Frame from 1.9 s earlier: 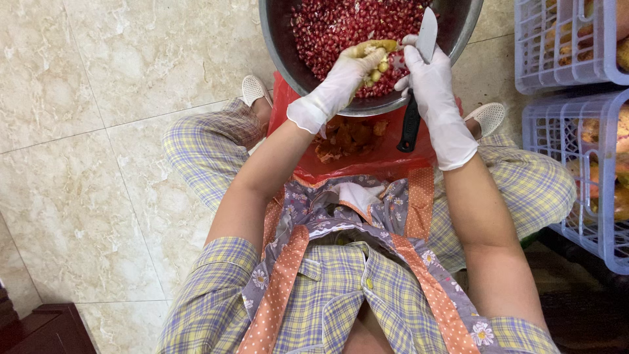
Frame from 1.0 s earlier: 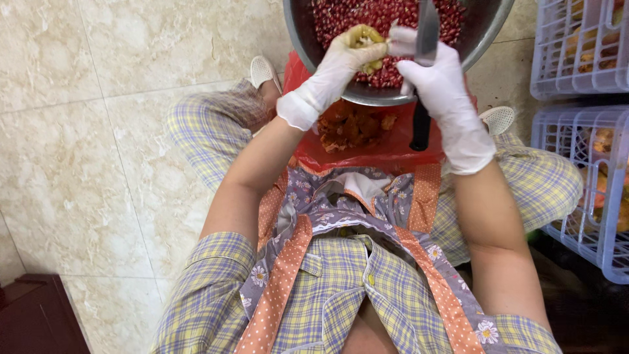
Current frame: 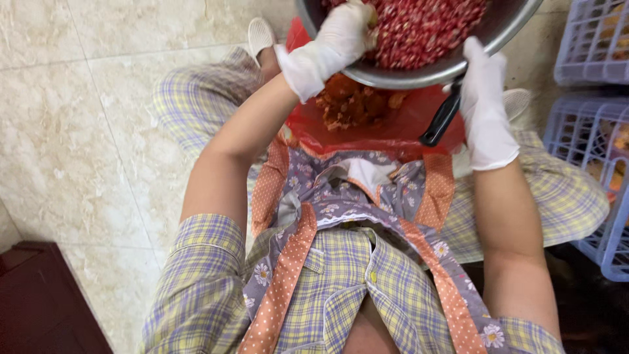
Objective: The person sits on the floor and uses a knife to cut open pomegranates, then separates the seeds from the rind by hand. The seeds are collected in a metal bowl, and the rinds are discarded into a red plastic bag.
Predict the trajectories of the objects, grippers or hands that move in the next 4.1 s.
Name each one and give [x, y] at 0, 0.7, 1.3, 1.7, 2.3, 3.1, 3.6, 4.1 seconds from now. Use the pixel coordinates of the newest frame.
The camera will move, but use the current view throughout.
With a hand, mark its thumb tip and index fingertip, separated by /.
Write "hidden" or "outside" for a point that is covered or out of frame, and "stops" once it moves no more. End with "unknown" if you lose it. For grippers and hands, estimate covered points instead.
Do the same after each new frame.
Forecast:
black-handled knife: [453, 100] [453, 96] [513, 75] [600, 77] outside [439, 95] [445, 79] [439, 80]
metal bowl of seeds: [418, 12] outside outside stops
yellow rind scrap: [369, 22] [379, 64] [388, 102] hidden hidden hidden hidden hidden
right hand: [473, 37]/[471, 48] [470, 37]/[464, 54] [532, 37]/[538, 19] outside outside [434, 40]/[436, 2] [444, 13]/[426, 9] [420, 23]/outside

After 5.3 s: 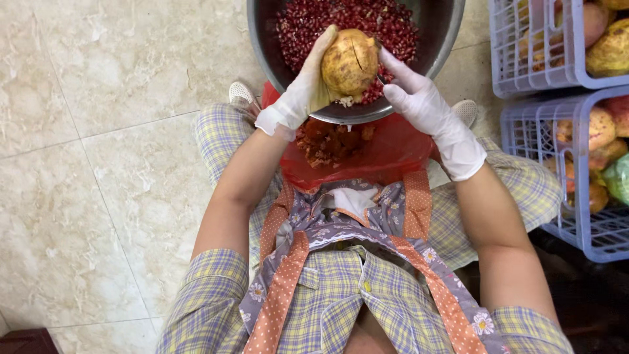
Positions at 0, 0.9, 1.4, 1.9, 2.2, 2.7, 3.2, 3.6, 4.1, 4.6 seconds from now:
black-handled knife: [395, 92] [399, 98] [400, 103] [409, 96] [413, 96] [414, 98] [417, 94] [418, 91] [412, 91] [429, 91]
yellow pomegranate: [350, 62] [358, 72] [356, 68] [359, 57] [356, 60] [348, 63] [344, 65] [343, 63] [344, 67] [335, 78]
pomegranate top cap: hidden hidden hidden [394, 17] [397, 20] [390, 22] [386, 25] [380, 26] [384, 26] [404, 22]
left hand: [326, 31]/[361, 38] [344, 38]/[372, 55] [336, 39]/[368, 47] [343, 63]/[355, 27] [341, 76]/[356, 25] [334, 62]/[352, 26] [327, 66]/[348, 26] [327, 58]/[345, 29] [327, 51]/[348, 38] [325, 72]/[348, 42]
right hand: [385, 88]/[383, 54] [387, 79]/[375, 48] [398, 59]/[384, 41] [424, 41]/[394, 58] [430, 35]/[413, 77] [429, 36]/[410, 75] [434, 41]/[391, 35] [435, 42]/[393, 37] [424, 31]/[388, 44] [441, 24]/[416, 45]

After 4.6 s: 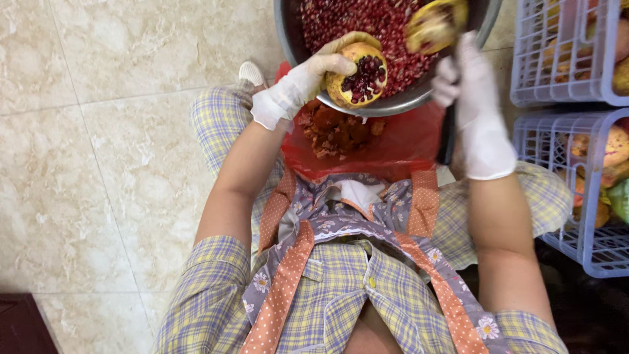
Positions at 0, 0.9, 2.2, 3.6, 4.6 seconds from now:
black-handled knife: [451, 98] [397, 122] [409, 88] [425, 104] [422, 113]
yellow pomegranate: [357, 75] [366, 46] [378, 57] [361, 58] [356, 39]
left hand: [348, 67]/[373, 40] [349, 40]/[357, 6] [373, 39]/[371, 24] [361, 35]/[370, 25] [341, 3]/[363, 20]
right hand: [473, 32]/[443, 50] [384, 88]/[387, 54] [391, 54]/[393, 62] [402, 75]/[386, 49] [402, 61]/[385, 51]

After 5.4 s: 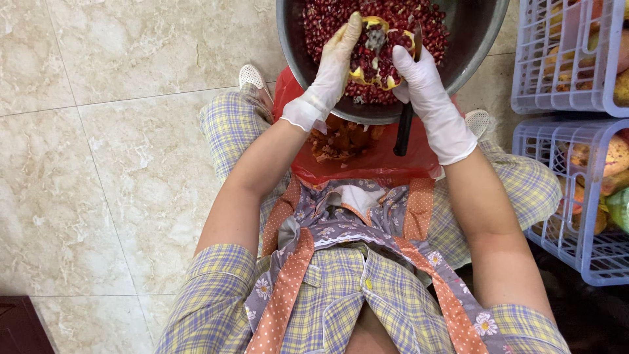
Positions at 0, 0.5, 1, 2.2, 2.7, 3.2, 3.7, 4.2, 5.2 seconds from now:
black-handled knife: [410, 93] [414, 100] [436, 99] [396, 112] [400, 94] [400, 100] [414, 109] [408, 113] [403, 111]
yellow pomegranate: [378, 53] [363, 37] [352, 46] [364, 33] [369, 42] [369, 40] [357, 30] [372, 50] [367, 57]
pomegranate half: hidden [410, 48] [420, 52] [413, 34] stops
left hand: [353, 24]/[361, 19] [327, 15]/[359, 12] [334, 6]/[360, 14] [353, 19]/[352, 3] [344, 11]/[359, 11] [336, 11]/[367, 18] [335, 10]/outside [370, 34]/[368, 20] [353, 20]/[366, 30]
right hand: [397, 47]/[396, 55] [432, 41]/[399, 49] [446, 22]/[409, 45] [375, 89]/[385, 41] [376, 81]/[396, 27] [393, 66]/[380, 38] [393, 83]/[388, 48] [388, 67]/[394, 39] [382, 70]/[368, 56]

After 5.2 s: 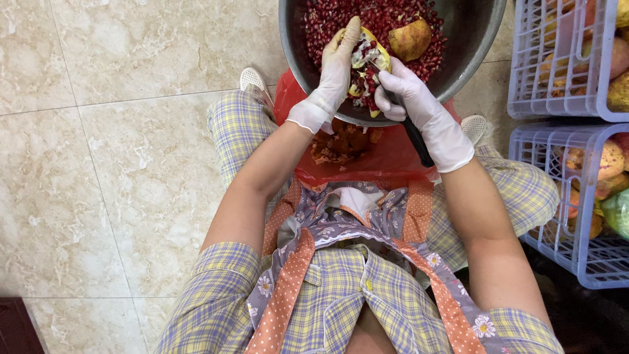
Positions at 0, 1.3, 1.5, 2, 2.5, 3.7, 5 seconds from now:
black-handled knife: [401, 112] [413, 102] [404, 102] [408, 109] [404, 110] [392, 141] [403, 170]
yellow pomegranate: [366, 59] [353, 48] [347, 45] [347, 47] [339, 48] [351, 90] [345, 122]
pomegranate wedge: hidden [385, 66] [381, 60] [375, 77] [371, 72] [395, 96] [395, 96]
left hand: [353, 23]/[365, 33] [331, 14]/[364, 20] [315, 17]/[349, 17] [336, 7]/[364, 26] [309, 17]/[344, 24] [341, 77]/[341, 63] [323, 113]/[330, 103]
right hand: [381, 72]/[367, 57] [418, 54]/[396, 71] [413, 55]/[390, 71] [409, 67]/[382, 61] [406, 66]/[381, 56] [370, 118]/[369, 90] [383, 133]/[388, 107]

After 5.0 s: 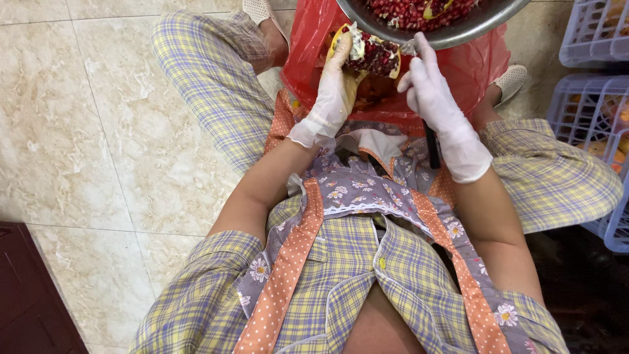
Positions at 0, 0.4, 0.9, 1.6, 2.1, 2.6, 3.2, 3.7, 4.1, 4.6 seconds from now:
black-handled knife: [427, 113] [394, 142] [384, 137] [389, 125] [430, 140] [465, 65] [475, 26] [481, 23] [418, 66] [424, 96]
yellow pomegranate: [367, 53] [366, 66] [361, 78] [366, 80] [364, 85] [393, 36] outside outside [371, 59] [355, 82]
left hand: [342, 39]/[351, 30] [340, 51]/[345, 43] [351, 63]/[345, 62] [339, 62]/[346, 67] [350, 57]/[353, 52] outside outside outside [374, 39]/[379, 30] [359, 59]/[363, 64]
right hand: [410, 66]/[420, 34] [376, 106]/[403, 64] [368, 111]/[382, 75] [383, 85]/[383, 109] [393, 106]/[397, 98] [412, 31]/[420, 23] outside outside [390, 82]/[406, 67] [376, 102]/[381, 82]

